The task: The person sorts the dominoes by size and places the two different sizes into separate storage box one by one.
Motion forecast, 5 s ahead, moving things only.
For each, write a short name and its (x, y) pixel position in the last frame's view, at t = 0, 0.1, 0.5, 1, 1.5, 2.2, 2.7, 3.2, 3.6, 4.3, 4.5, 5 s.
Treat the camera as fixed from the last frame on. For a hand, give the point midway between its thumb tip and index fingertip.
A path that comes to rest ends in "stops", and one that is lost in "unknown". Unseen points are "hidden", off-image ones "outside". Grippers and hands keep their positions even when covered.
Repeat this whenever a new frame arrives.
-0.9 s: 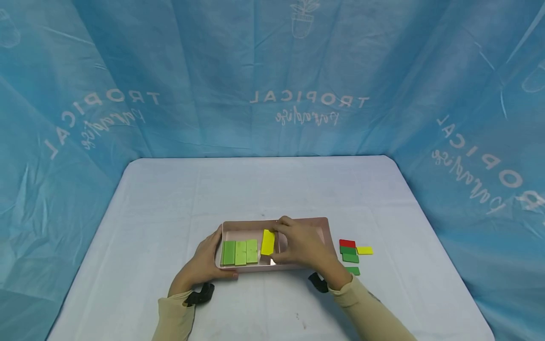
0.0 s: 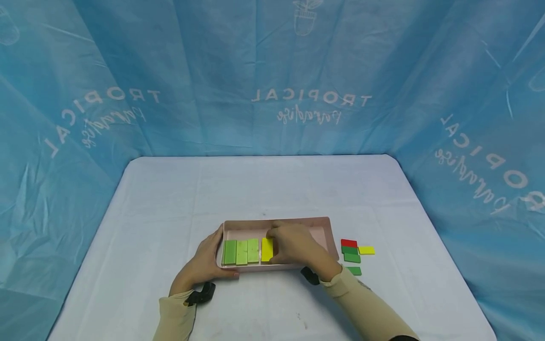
right hand: (269, 252) (268, 252) (265, 253) (267, 255) (266, 255) (266, 254) (270, 243) (286, 241) (307, 246) (335, 241) (347, 242) (355, 257)

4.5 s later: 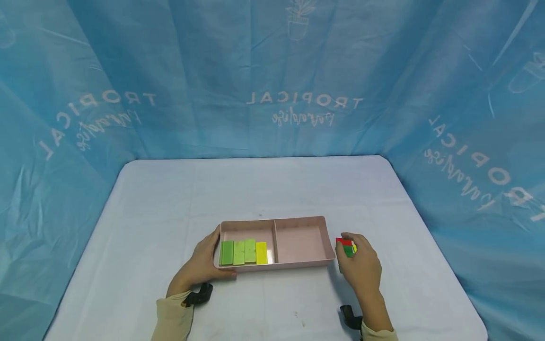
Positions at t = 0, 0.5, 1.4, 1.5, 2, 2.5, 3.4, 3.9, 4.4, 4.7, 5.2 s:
small yellow domino: (356, 248) (356, 248) (360, 248) (360, 248) (360, 247) (361, 249) (336, 232) (313, 235) (297, 238) (292, 240) (289, 243)
right hand: (342, 240) (350, 255) (363, 249) (364, 248) (363, 249) (364, 251) (339, 234) (317, 237) (299, 239) (294, 244) (290, 246)

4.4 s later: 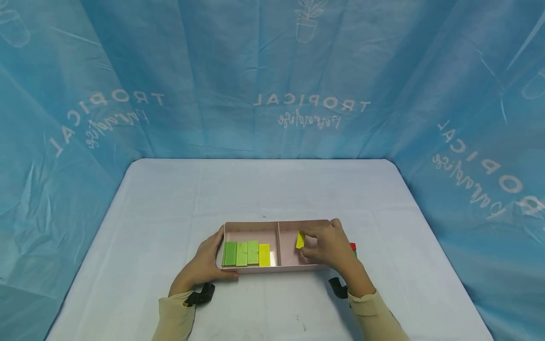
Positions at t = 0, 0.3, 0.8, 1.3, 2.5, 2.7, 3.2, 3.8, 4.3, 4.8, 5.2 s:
small yellow domino: (301, 241) (296, 243) (293, 246) (290, 247) (284, 250) stops
right hand: (303, 242) (297, 247) (294, 249) (292, 249) (283, 252) (282, 252) (282, 252) (290, 240) (315, 236) (352, 237) (357, 248)

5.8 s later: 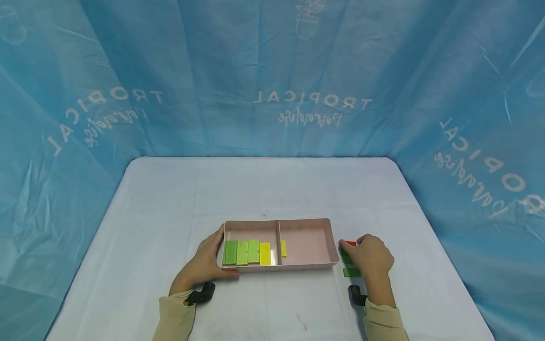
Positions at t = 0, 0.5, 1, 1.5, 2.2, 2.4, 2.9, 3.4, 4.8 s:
small red domino: (350, 243) (349, 243) (348, 240) (343, 228) (324, 232) (319, 234) (306, 239) (294, 244) (290, 248)
right hand: (352, 246) (351, 247) (350, 241) (344, 229) (325, 232) (319, 235) (306, 241) (295, 246) (287, 250)

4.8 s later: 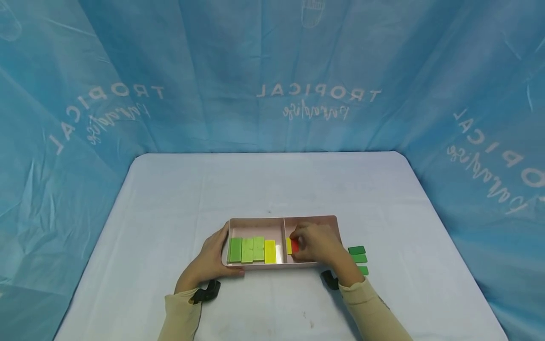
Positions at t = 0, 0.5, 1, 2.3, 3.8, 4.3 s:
right hand: (293, 247) (293, 249) (292, 244) (335, 235) (357, 247) (360, 250)

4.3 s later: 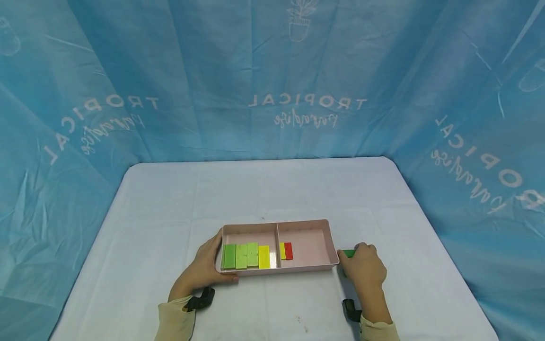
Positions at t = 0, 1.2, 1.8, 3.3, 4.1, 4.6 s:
small green domino: (348, 253) (348, 238) (335, 230) (299, 246) (296, 249) (296, 248)
right hand: (351, 253) (349, 239) (336, 232) (297, 248) (294, 252) (294, 252)

